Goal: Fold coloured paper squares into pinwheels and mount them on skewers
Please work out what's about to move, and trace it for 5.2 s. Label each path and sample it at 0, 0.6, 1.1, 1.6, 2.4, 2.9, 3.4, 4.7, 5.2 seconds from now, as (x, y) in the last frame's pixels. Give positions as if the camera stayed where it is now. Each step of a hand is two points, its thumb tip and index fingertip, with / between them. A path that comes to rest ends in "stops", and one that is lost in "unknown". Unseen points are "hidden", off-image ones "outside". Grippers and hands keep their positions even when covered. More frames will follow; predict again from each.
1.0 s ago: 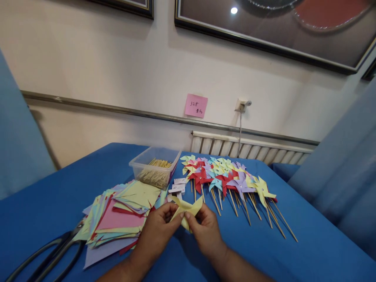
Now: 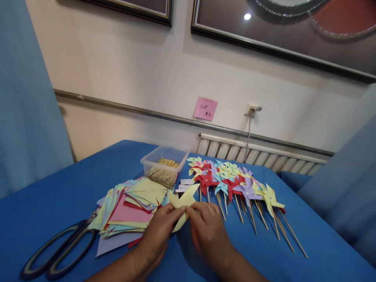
yellow paper pinwheel: (183, 204) (189, 214) (198, 227) (199, 226) (188, 204) (189, 206) (188, 206) (191, 209) (191, 209)
wooden skewer: hidden hidden hidden hidden (194, 221) (190, 268) (198, 224) (201, 238) (197, 232)
left hand: (188, 208)/(191, 209) (196, 215)/(194, 221) (200, 229)/(201, 232) (199, 230)/(199, 233) (191, 205)/(191, 208) (190, 207)/(188, 213) (192, 209)/(190, 213) (195, 212)/(192, 219) (195, 211)/(193, 217)
right hand: (194, 222)/(185, 210) (197, 200)/(190, 193) unknown

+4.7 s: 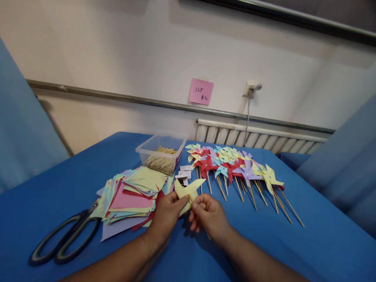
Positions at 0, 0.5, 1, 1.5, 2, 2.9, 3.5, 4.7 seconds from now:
wooden skewer: (200, 219) (196, 213) (196, 211) stops

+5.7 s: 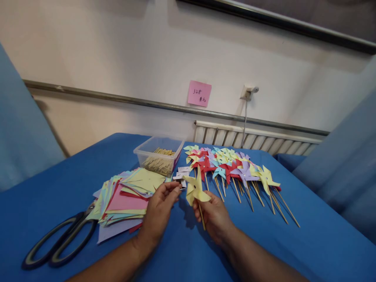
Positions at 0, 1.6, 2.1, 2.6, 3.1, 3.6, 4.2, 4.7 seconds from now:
yellow paper pinwheel: (196, 189) (182, 185) (186, 176) (252, 170) (250, 171) (252, 172) (231, 168) (233, 171)
wooden skewer: (201, 215) hidden (192, 199) (256, 188) (256, 188) (256, 188) (234, 184) (235, 187)
left hand: (180, 187)/(181, 185) (182, 188)/(177, 196) (187, 188)/(185, 186) (190, 194)/(187, 193) (192, 195)/(189, 193) (193, 195)/(190, 194) (193, 197)/(190, 196) (194, 199)/(192, 197)

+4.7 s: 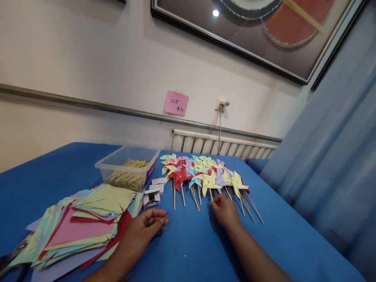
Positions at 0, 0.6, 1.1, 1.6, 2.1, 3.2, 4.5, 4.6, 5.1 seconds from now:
yellow paper square with diagonal slits: (108, 199) (108, 199) (108, 199) (120, 196) (119, 191) (118, 188) (161, 216) (159, 214) (155, 211)
left hand: (168, 217)/(166, 216) (167, 223)/(168, 222) (158, 219)/(162, 216) (130, 203)/(127, 202) (123, 194)/(122, 199) (120, 193)/(122, 188) (160, 211)/(170, 210) (157, 210)/(168, 208) (151, 208)/(161, 200)
right hand: (213, 201)/(215, 204) (173, 220)/(173, 224) (160, 225)/(162, 226) (156, 239)/(158, 239) (156, 243)/(157, 243) (156, 238)/(157, 245) (171, 220)/(165, 230) (173, 218)/(166, 231) (183, 208)/(180, 210)

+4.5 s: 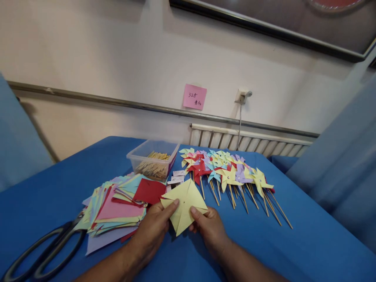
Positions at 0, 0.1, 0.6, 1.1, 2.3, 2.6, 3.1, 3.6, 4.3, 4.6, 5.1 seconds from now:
yellow paper square with diagonal slits: (184, 204) (182, 201) (177, 198) (174, 198) (181, 207) (182, 207) (182, 208) (184, 210) (188, 219) (191, 210) (180, 209)
left hand: (183, 199)/(191, 199) (180, 197)/(189, 196) (174, 195)/(182, 188) (172, 195)/(178, 187) (183, 201)/(189, 197) (187, 207)/(192, 202) (190, 212)/(192, 206) (187, 210)/(190, 207) (189, 219)/(187, 208) (188, 212)/(190, 213) (184, 206)/(188, 206)
right hand: (192, 208)/(187, 216) (194, 206)/(188, 217) (203, 198)/(200, 199) (195, 216)/(198, 191) (190, 216)/(189, 222) (191, 214)/(190, 221) (190, 215)/(189, 222) (196, 207)/(195, 201) (190, 215)/(193, 207) (197, 206)/(200, 201) (199, 205)/(198, 200)

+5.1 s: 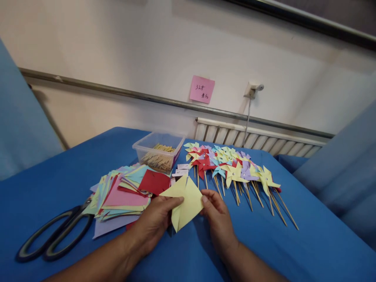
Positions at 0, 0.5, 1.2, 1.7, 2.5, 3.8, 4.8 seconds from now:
left hand: (187, 198)/(192, 198) (182, 196)/(186, 188) (191, 205)/(193, 205) (190, 205)/(189, 211) (192, 206)/(189, 211) (193, 207)/(193, 206) (190, 203)/(192, 204)
right hand: (203, 198)/(201, 193) (189, 226)/(179, 219) (193, 209)/(195, 214) (193, 210)/(194, 214) (191, 213)/(193, 218) (194, 213)/(195, 217) (196, 208)/(196, 212)

